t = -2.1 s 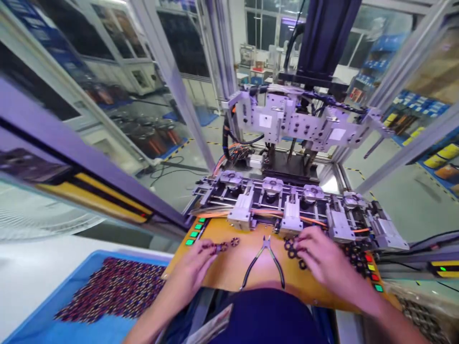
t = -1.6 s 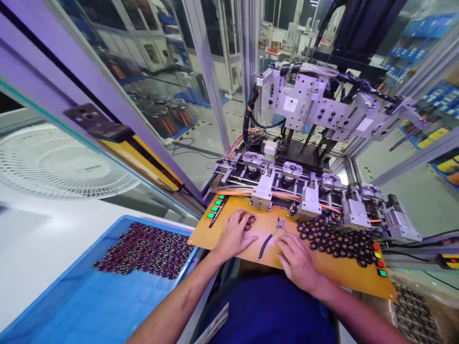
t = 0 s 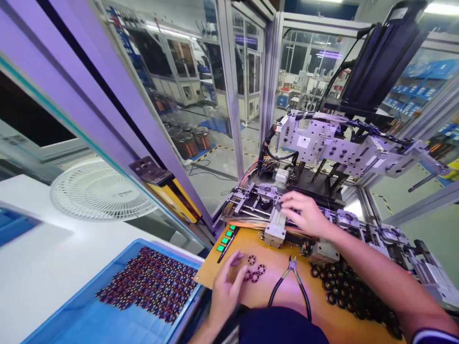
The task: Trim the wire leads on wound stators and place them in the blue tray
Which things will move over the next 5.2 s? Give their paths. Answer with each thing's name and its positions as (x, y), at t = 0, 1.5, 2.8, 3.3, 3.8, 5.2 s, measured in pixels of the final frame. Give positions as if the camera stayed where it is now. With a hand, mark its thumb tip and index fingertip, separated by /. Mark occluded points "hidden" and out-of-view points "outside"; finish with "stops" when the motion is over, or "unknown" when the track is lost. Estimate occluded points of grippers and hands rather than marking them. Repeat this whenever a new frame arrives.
bare black stator core: (280, 202) (267, 185) (267, 191) stops
bare black stator core: hidden hidden (317, 275) (301, 296) (316, 204) (305, 204)
left hand: (244, 266)/(240, 251) (244, 264)/(243, 254) (275, 260)/(280, 235) (304, 307)/(309, 288) (255, 270)/(253, 254) (247, 262)/(247, 248)
right hand: (281, 211)/(279, 215) (269, 191)/(266, 193) (317, 277)/(311, 275) (309, 309)/(302, 302) (315, 211)/(311, 213) (329, 211)/(315, 203)

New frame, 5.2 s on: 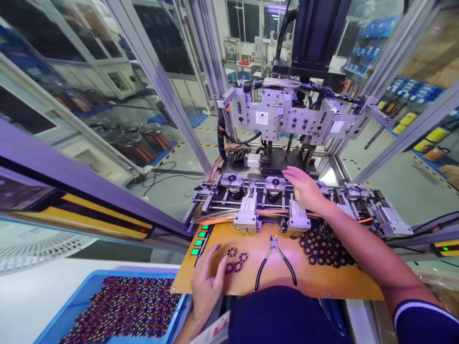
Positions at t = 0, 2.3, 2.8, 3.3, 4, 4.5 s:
right hand: (297, 184)/(282, 180) (321, 185)/(316, 187) (318, 186)/(314, 188) (337, 193)/(322, 185) (364, 292)/(357, 275) (325, 266)/(318, 267)

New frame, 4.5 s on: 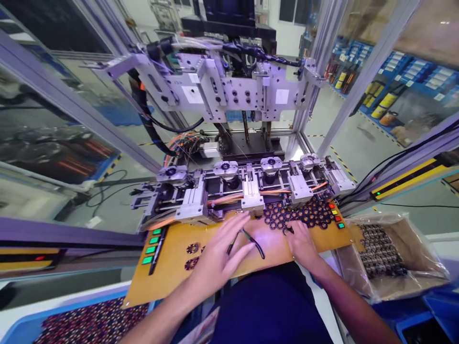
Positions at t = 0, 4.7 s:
stator wound with red wire: (190, 265) outside
left hand: (252, 244)/(254, 218) outside
right hand: (287, 235)/(281, 238) (297, 320)/(297, 310)

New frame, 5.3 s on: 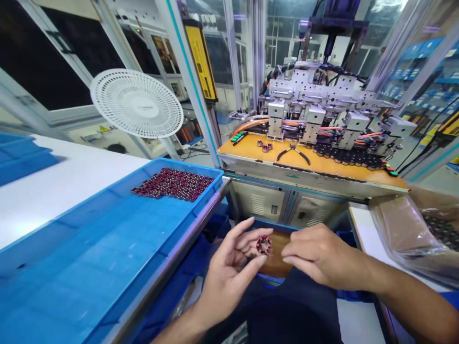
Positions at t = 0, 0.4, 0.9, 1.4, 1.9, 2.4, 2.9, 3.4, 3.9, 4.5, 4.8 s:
stator wound with red wire: (264, 246) (277, 221) (271, 223) (276, 227) (278, 233) (277, 237) (280, 242) (281, 246) (278, 248) (268, 247) (270, 249)
left hand: (262, 257)/(253, 221) (278, 228)/(267, 197) (270, 231)/(259, 199) (274, 236)/(273, 217) (279, 241)/(283, 228) (278, 245)/(282, 228) (280, 256)/(285, 236) (281, 259)/(284, 239) (278, 264)/(282, 238) (267, 269)/(274, 244) (265, 267)/(275, 247)
right hand: (283, 257)/(284, 265) (292, 274)/(290, 269) (283, 222)/(286, 233) (289, 228)/(291, 239) (285, 222)/(292, 235) (291, 232)/(299, 244) (280, 229)/(288, 233) (286, 242)/(287, 247) (285, 245)/(287, 255) (294, 255)/(289, 248) (281, 254)/(277, 247)

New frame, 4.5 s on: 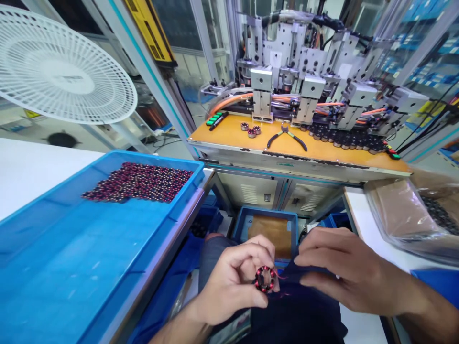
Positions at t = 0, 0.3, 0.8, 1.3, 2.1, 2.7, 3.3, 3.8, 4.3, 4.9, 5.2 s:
stator wound with red wire: (265, 279) (268, 284) (268, 275) (273, 262) (274, 282) (268, 276) (259, 260) (267, 250) (271, 257) (269, 243) (267, 241)
left hand: (267, 318)/(272, 271) (263, 320)/(275, 276) (270, 309)/(276, 269) (272, 287)/(276, 255) (268, 289)/(280, 276) (241, 334)/(254, 264) (250, 338)/(237, 267) (269, 282)/(262, 256) (265, 266)/(274, 256) (273, 256)/(266, 243) (270, 255)/(262, 245)
right hand: (301, 284)/(293, 275) (285, 290)/(278, 282) (285, 276)/(279, 277) (288, 262)/(282, 268) (288, 283)/(289, 288) unknown

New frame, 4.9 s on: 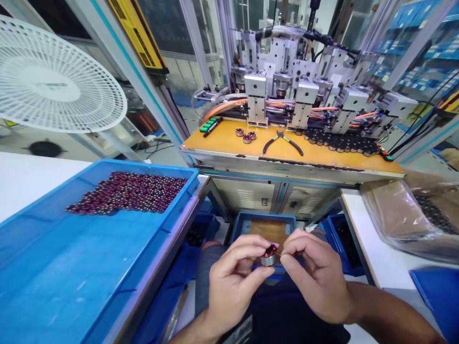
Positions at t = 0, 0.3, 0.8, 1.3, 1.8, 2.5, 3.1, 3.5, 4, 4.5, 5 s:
cutting pliers with black and green handles: (281, 140) (281, 140) (281, 140) (281, 140) (281, 140) (281, 140) (288, 151) (294, 251) (280, 272) (280, 270) (280, 267)
stator wound with red wire: (268, 255) (266, 253) (279, 249) (276, 252) (272, 256) (258, 263) (226, 241) (242, 238) (249, 243) (249, 242) (246, 252)
left hand: (273, 269)/(265, 256) (270, 267)/(261, 259) (253, 232)/(257, 225) (278, 264)/(283, 247) (271, 264)/(276, 252) (253, 277)/(265, 273) (223, 255)/(227, 247) (239, 251)/(244, 242) (246, 257)/(253, 246) (248, 256)/(255, 246) (242, 264)/(224, 258)
right hand: (284, 255)/(286, 267) (271, 266)/(278, 271) (279, 255)/(281, 246) (284, 273)/(283, 255) (304, 247)/(305, 258) (275, 235)/(283, 252) (293, 167)/(288, 150) (295, 269)/(283, 249) (289, 303)/(272, 260) (282, 297)/(270, 293) (280, 290)/(274, 278)

